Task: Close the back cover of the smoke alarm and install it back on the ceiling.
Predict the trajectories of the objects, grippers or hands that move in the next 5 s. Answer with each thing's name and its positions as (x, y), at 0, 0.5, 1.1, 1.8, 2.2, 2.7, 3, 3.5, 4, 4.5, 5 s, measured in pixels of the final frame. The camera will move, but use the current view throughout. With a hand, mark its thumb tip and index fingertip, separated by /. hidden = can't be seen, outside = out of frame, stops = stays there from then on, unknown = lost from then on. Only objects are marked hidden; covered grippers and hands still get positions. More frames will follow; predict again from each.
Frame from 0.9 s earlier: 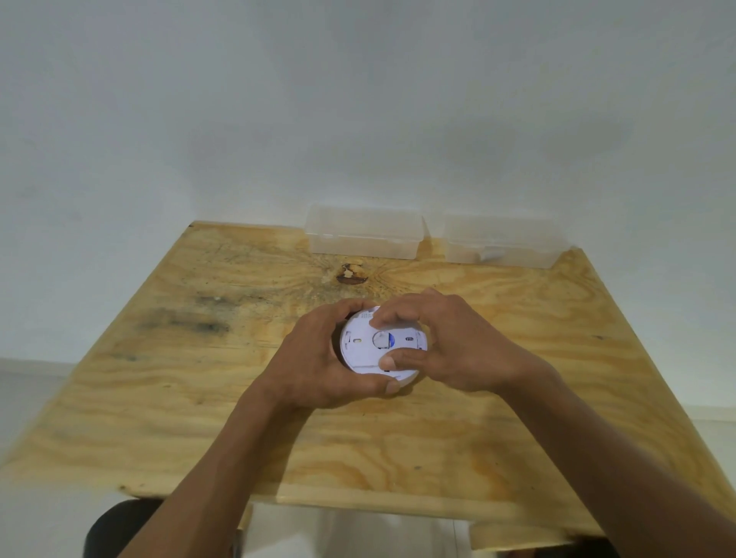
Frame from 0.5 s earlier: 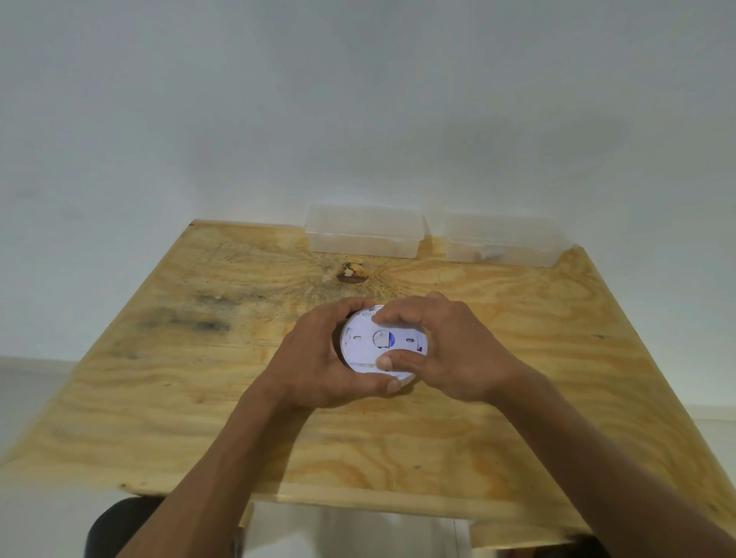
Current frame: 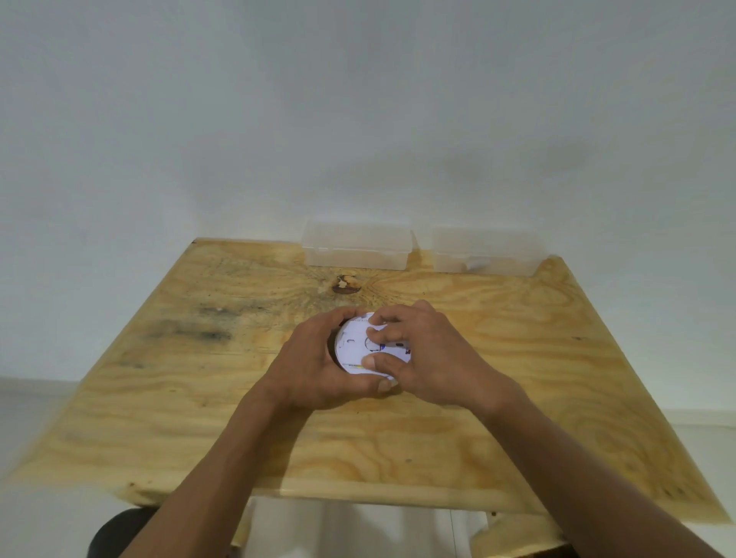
white round smoke alarm: (374, 347) (373, 350) (377, 346) (406, 307) (412, 313) (411, 314) (412, 311) (415, 306) (425, 303) stops
left hand: (393, 382)/(376, 316) (382, 393)/(367, 314) (379, 377)/(366, 318) (380, 316)/(386, 299) (387, 320)/(389, 305) (385, 318)/(387, 305) (386, 314)/(388, 299) (389, 311)/(390, 293) (398, 308)/(399, 293) stops
right hand: (363, 355)/(365, 337) (366, 356)/(364, 340) (386, 371)/(373, 324) (430, 310)/(422, 293) (441, 313)/(433, 301) (440, 311)/(434, 300) (442, 309)/(436, 299) (447, 305)/(440, 296) (453, 316)/(456, 289) stops

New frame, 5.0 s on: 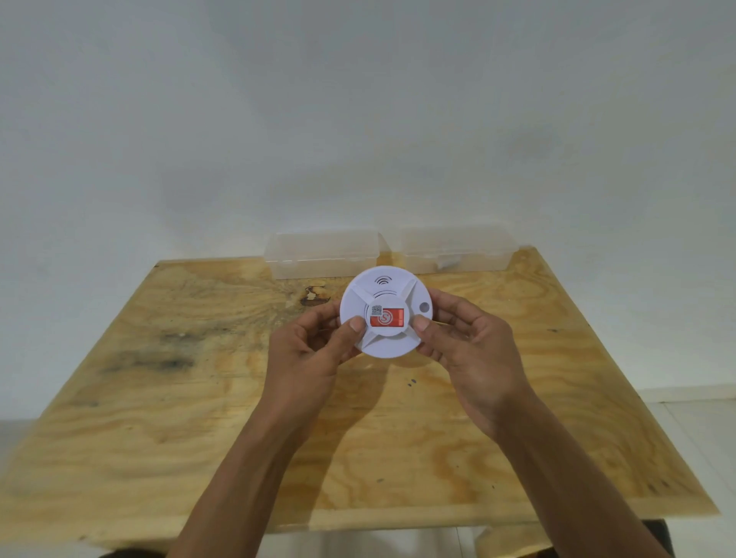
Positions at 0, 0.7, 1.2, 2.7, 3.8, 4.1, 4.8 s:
white round smoke alarm: (385, 312) (390, 311) (392, 314) outside hidden hidden hidden
left hand: (358, 324)/(355, 304) (365, 326)/(358, 299) (365, 329)/(360, 301) outside unknown
right hand: (415, 323)/(419, 295) (419, 324)/(424, 294) (423, 331)/(427, 297) outside unknown

